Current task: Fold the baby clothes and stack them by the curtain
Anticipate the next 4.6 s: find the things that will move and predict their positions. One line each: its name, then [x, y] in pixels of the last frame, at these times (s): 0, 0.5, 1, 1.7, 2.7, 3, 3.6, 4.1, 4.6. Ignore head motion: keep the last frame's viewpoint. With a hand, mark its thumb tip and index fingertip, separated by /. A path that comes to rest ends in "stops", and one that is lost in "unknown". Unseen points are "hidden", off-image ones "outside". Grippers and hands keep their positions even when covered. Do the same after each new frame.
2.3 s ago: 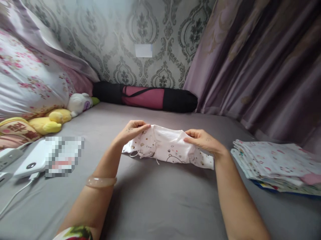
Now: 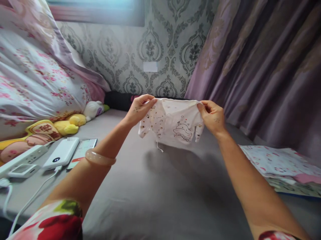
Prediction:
white printed baby shirt: [172, 123] [170, 144] [166, 168] [163, 149] [163, 146] stops
left hand: [156, 100]/[156, 103] [149, 102]/[147, 104] [152, 138]/[151, 140] [154, 126]/[151, 128] [160, 126]/[160, 124] [175, 134]/[177, 133] [178, 136]/[180, 133] [184, 138]/[180, 133] [181, 139]/[180, 133]
right hand: [198, 104]/[196, 105] [204, 113]/[200, 113] [179, 141]/[180, 143] [174, 130]/[176, 131] [183, 126]/[182, 133] [190, 135]/[192, 141] [201, 136]/[201, 136] [206, 143]/[203, 139] [181, 137]/[181, 133]

